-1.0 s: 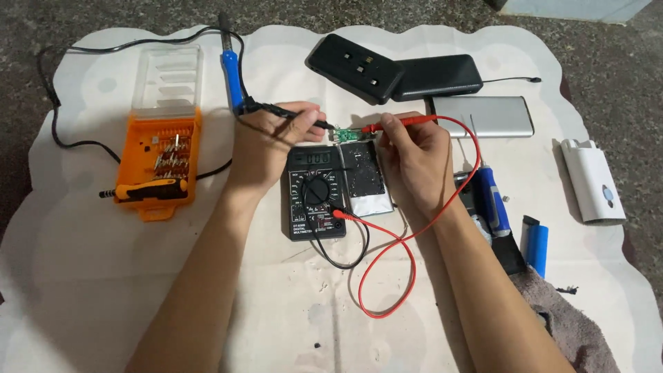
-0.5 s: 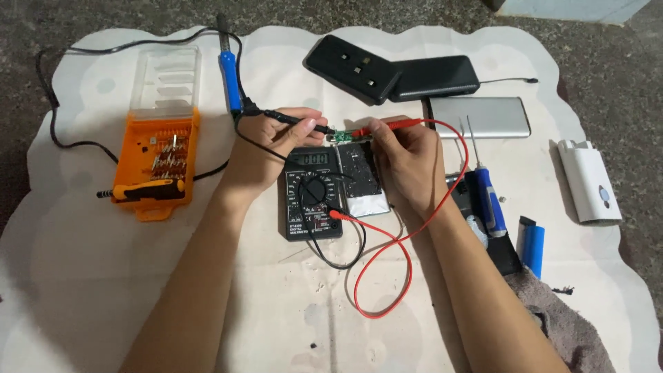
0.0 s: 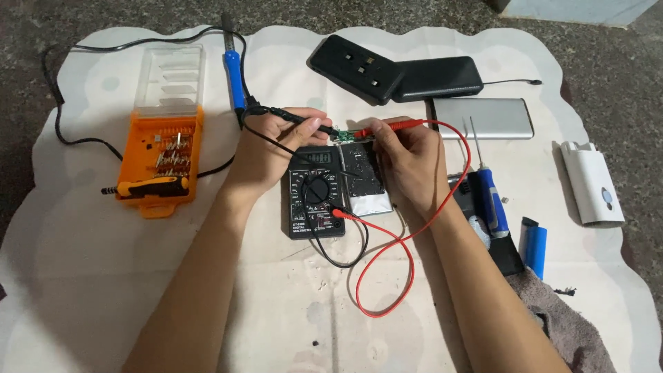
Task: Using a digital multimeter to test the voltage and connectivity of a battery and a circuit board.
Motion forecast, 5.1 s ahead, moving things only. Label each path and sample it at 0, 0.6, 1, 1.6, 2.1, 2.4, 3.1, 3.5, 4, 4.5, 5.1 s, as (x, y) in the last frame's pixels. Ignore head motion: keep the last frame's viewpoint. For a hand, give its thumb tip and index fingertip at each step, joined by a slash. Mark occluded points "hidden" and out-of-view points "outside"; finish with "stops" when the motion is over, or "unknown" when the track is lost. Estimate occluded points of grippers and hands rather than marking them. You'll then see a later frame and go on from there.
red multimeter probe: (386, 127) (404, 124) (417, 130) (412, 130) (409, 129) (408, 130) (406, 129) (408, 130) (407, 129) (406, 130) (408, 154)
right hand: (369, 124)/(366, 133) (396, 118)/(385, 124) (409, 124)/(396, 129) (405, 123)/(393, 128) (401, 121)/(389, 126) (398, 122)/(387, 125) (398, 122)/(388, 124) (398, 121)/(387, 125) (398, 120)/(387, 125) (400, 121)/(388, 125) (401, 143)/(396, 130)

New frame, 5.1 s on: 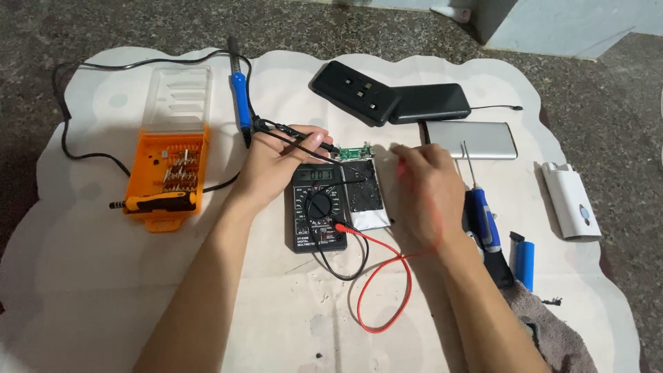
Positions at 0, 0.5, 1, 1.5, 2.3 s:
red multimeter probe: (404, 172) (388, 173) stops
black multimeter probe: (306, 138) (304, 139) (277, 130) (260, 131) (325, 219)
black power bank with short cable: (428, 103) (428, 103) (425, 100) (605, 101) (472, 189)
left hand: (321, 137)/(327, 133) (318, 134)/(323, 129) (286, 124)/(294, 114) (268, 120)/(272, 107) (447, 229)/(428, 177)
right hand: (400, 162)/(395, 150) (453, 142)/(443, 118) (445, 127)/(435, 87) (540, 153)/(542, 130) (496, 225)/(430, 185)

